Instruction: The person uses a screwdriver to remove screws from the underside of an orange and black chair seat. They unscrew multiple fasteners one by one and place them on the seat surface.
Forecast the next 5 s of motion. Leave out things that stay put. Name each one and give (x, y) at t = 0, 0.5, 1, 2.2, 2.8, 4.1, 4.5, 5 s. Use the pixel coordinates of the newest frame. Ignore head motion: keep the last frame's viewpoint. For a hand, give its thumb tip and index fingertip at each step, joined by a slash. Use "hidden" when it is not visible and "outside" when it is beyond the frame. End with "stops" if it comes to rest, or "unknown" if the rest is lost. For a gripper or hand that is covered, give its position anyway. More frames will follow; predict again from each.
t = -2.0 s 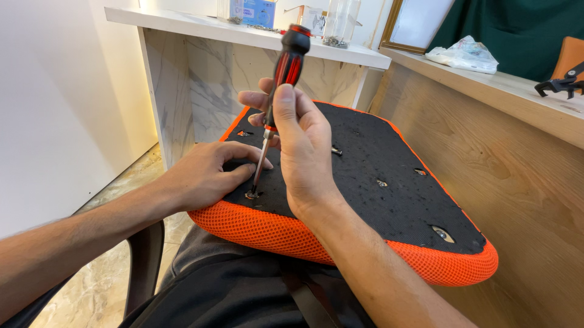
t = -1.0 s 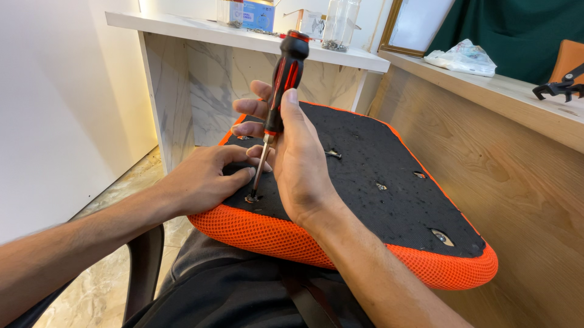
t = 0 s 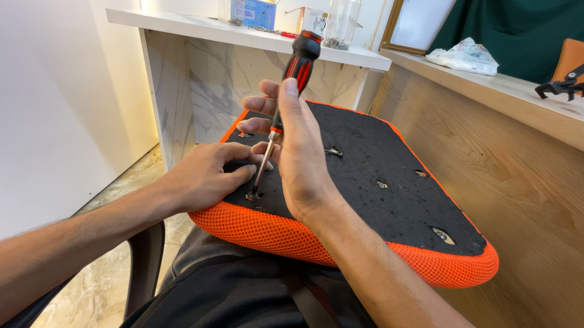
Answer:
red and black screwdriver: (286, 103) (294, 106) (289, 105) (288, 104) (298, 108) (301, 114) (279, 103) (282, 104)
right hand: (294, 88)/(263, 89) (295, 91)/(277, 83) (268, 93)/(263, 100) (262, 101)/(265, 102) (274, 94)/(272, 100) (309, 93)/(286, 93) (274, 92)/(271, 99) (276, 94)/(271, 97)

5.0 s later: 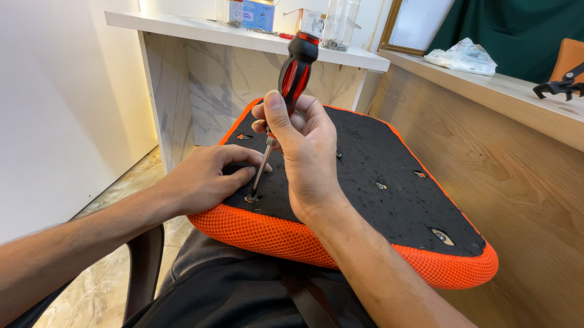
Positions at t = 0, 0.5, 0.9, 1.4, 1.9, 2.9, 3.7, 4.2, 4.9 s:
red and black screwdriver: (282, 106) (271, 100) (282, 106) (316, 123) (404, 99) (468, 158) (477, 164) (486, 163) (480, 159)
left hand: (255, 172)/(266, 168) (254, 172)/(266, 171) (255, 171)/(266, 165) (261, 176)/(268, 166) (272, 187)/(277, 162) (425, 250)/(429, 237) (420, 242)/(420, 234) stops
right hand: (276, 95)/(271, 98) (262, 99)/(257, 99) (294, 95)/(262, 90) (312, 81)/(293, 91) (425, 55)/(371, 77) (470, 141)/(458, 144) (487, 129)/(465, 142) (514, 123)/(478, 144) (530, 121)/(469, 142)

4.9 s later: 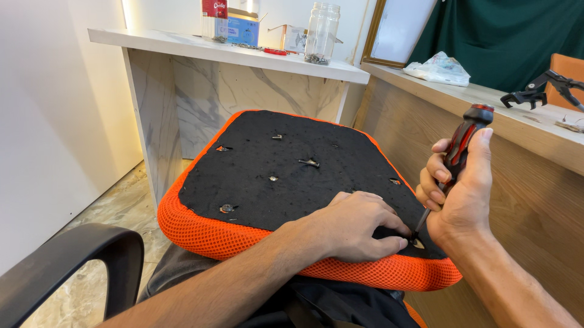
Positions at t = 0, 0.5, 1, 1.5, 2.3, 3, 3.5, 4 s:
red and black screwdriver: (453, 165) (447, 164) (453, 166) (445, 164) (444, 165) (438, 165) (444, 165) (434, 164)
left hand: (400, 248)/(403, 237) (400, 248)/(403, 239) (401, 249)/(404, 238) (401, 249)/(403, 238) (400, 248)/(403, 236) (402, 249)/(398, 226) (402, 250)/(401, 230) (402, 249)/(401, 231)
right hand: (495, 129)/(442, 149) (440, 136)/(438, 150) (449, 139)/(441, 145) (478, 134)/(435, 140) (485, 132)/(433, 133) (470, 134)/(434, 139) (484, 133)/(434, 135) (477, 130)/(420, 126)

